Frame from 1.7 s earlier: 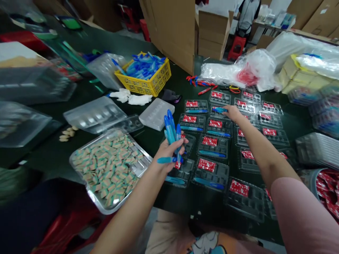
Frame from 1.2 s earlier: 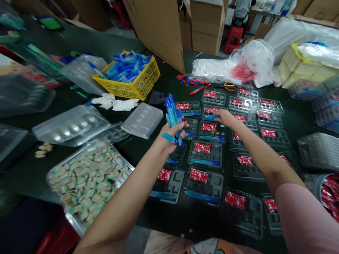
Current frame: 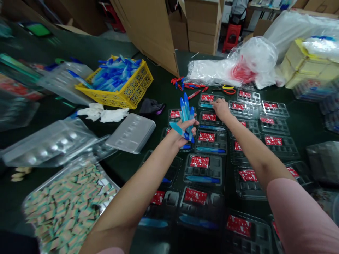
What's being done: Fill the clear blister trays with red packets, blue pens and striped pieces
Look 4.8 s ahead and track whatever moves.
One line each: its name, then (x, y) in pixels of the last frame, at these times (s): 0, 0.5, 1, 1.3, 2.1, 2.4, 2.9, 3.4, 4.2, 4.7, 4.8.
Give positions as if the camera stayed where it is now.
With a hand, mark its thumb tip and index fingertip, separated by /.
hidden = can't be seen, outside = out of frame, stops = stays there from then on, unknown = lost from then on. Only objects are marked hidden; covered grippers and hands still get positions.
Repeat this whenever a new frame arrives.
bunch of blue pens: (185, 120) (197, 126) (207, 132) (194, 128) (187, 115) (209, 108) (215, 107) (224, 107) (232, 115) (227, 114) (229, 114)
blue pen: hidden (212, 115) (237, 109) (236, 111) (241, 112) stops
blue pen: hidden hidden hidden hidden hidden hidden (248, 89) (248, 97) stops
blue pen: hidden hidden hidden hidden hidden hidden hidden hidden (252, 105) (260, 100) (268, 101)
left hand: (197, 119)/(196, 115) (207, 119)/(207, 124) (217, 133)/(216, 137) (204, 130)/(199, 134) (183, 115)/(184, 114) (212, 116)/(207, 118) (226, 111)/(222, 111) (235, 110)/(232, 110) (244, 119)/(239, 121) (239, 117)/(234, 118) (240, 117)/(236, 119)
right hand: (212, 106)/(209, 104) (216, 101)/(214, 106) (238, 112)/(234, 108) (236, 112)/(232, 111) (201, 127)/(198, 128) (211, 114)/(210, 112) (249, 96)/(245, 91) (242, 94)/(238, 95) (253, 109)/(251, 107) (267, 105)/(263, 102) (276, 105)/(272, 102)

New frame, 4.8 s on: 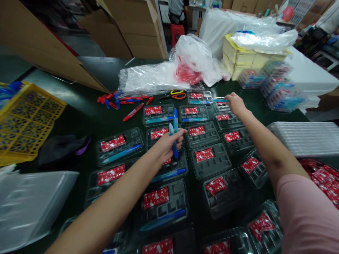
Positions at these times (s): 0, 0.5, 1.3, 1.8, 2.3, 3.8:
bunch of blue pens: (174, 132) (182, 133) (196, 141) (185, 150) (201, 138) hidden
blue pen: (219, 100) (228, 107) (230, 108) (230, 108) (230, 108) hidden
blue pen: hidden hidden (202, 124) (230, 121) (228, 127) hidden
left hand: (187, 131)/(186, 133) (193, 132)/(191, 134) (208, 139)/(206, 137) (190, 146)/(192, 135) (203, 144)/(204, 136) outside
right hand: (226, 103)/(223, 101) (233, 105)/(229, 105) (202, 123)/(198, 124) (234, 123)/(230, 121) (233, 126)/(228, 125) (200, 200)/(195, 189)

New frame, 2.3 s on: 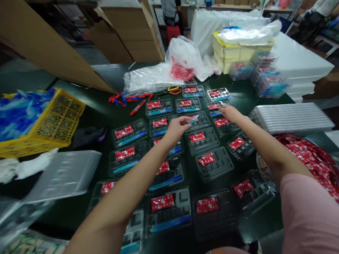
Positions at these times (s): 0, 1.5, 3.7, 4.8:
left hand: (192, 126)/(194, 120) outside unknown
right hand: (221, 113)/(218, 113) (188, 162)/(185, 157) unknown

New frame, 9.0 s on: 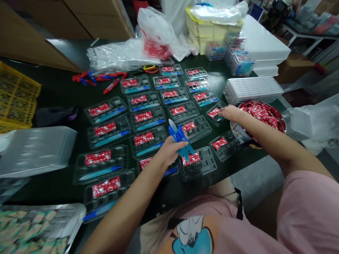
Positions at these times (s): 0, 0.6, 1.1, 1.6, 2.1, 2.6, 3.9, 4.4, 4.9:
bunch of blue pens: (180, 139) (181, 146) (174, 157) (171, 168) (178, 172) (180, 174) (173, 174) (170, 170) (174, 162)
blue pen: hidden hidden (223, 141) (228, 154) (228, 158) (231, 157) (227, 161) stops
blue pen: hidden hidden hidden hidden hidden hidden (189, 176) (200, 173) (200, 173)
left hand: (190, 143)/(186, 139) (193, 147)/(187, 144) (185, 156)/(177, 149) (182, 166)/(175, 160) (187, 169)/(181, 162) (189, 172)/(183, 167) (184, 167)/(180, 167) (181, 164)/(176, 164) (184, 158)/(181, 151)
right hand: (223, 116)/(220, 117) (191, 157)/(193, 151) (229, 141)/(224, 139) (233, 151)/(228, 150) (227, 159)/(224, 156) (227, 164)/(223, 159) (189, 183)/(188, 178) (203, 136)/(199, 136) (194, 140)/(189, 139)

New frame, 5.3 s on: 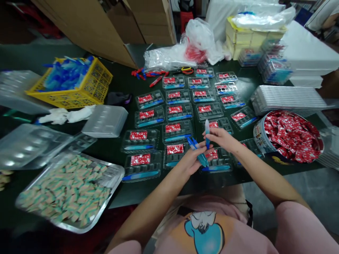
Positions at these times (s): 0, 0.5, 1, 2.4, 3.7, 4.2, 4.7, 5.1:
bunch of blue pens: (197, 151) (189, 147) (188, 146) (106, 129) (89, 116) (84, 116) (81, 133) (67, 142)
blue pen: (207, 134) (207, 116) (208, 117) hidden hidden hidden hidden hidden
blue pen: hidden hidden hidden (121, 107) (141, 78) hidden hidden hidden
blue pen cap: hidden hidden hidden hidden hidden (100, 84) (87, 107) (77, 129)
left hand: (209, 148)/(207, 142) (198, 143)/(199, 136) (197, 140)/(197, 135) (104, 122)/(105, 118) (83, 108)/(92, 107) (81, 105)/(96, 107) (75, 123)/(100, 128) (58, 143)/(83, 139)
right hand: (207, 135)/(203, 135) (210, 116)/(206, 115) (202, 120)/(197, 119) (122, 99)/(131, 94) (142, 81)/(140, 84) (104, 84)/(104, 82) (89, 106)/(91, 106) (79, 126)/(83, 126)

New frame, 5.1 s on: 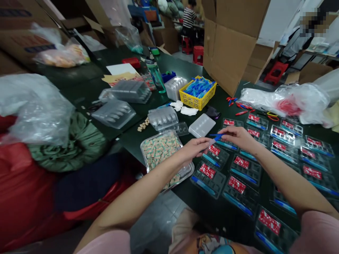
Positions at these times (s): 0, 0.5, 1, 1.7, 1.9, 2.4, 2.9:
bunch of blue pens: (212, 143) (203, 145) (202, 157) (214, 149) (219, 149) (224, 149) (216, 145)
blue pen cap: (216, 136) (214, 143) (209, 158) (220, 148) (223, 150) (228, 149) (225, 139)
left hand: (214, 144)/(215, 144) (206, 149)/(202, 144) (202, 160)/(201, 159) (213, 151)/(211, 150) (220, 150)/(217, 155) (224, 151)/(221, 155) (215, 140)/(220, 143)
right hand: (222, 137)/(218, 135) (214, 146)/(212, 142) (212, 162)/(206, 158) (219, 150)/(216, 150) (225, 152)/(221, 150) (229, 152)/(227, 154) (229, 136)/(222, 137)

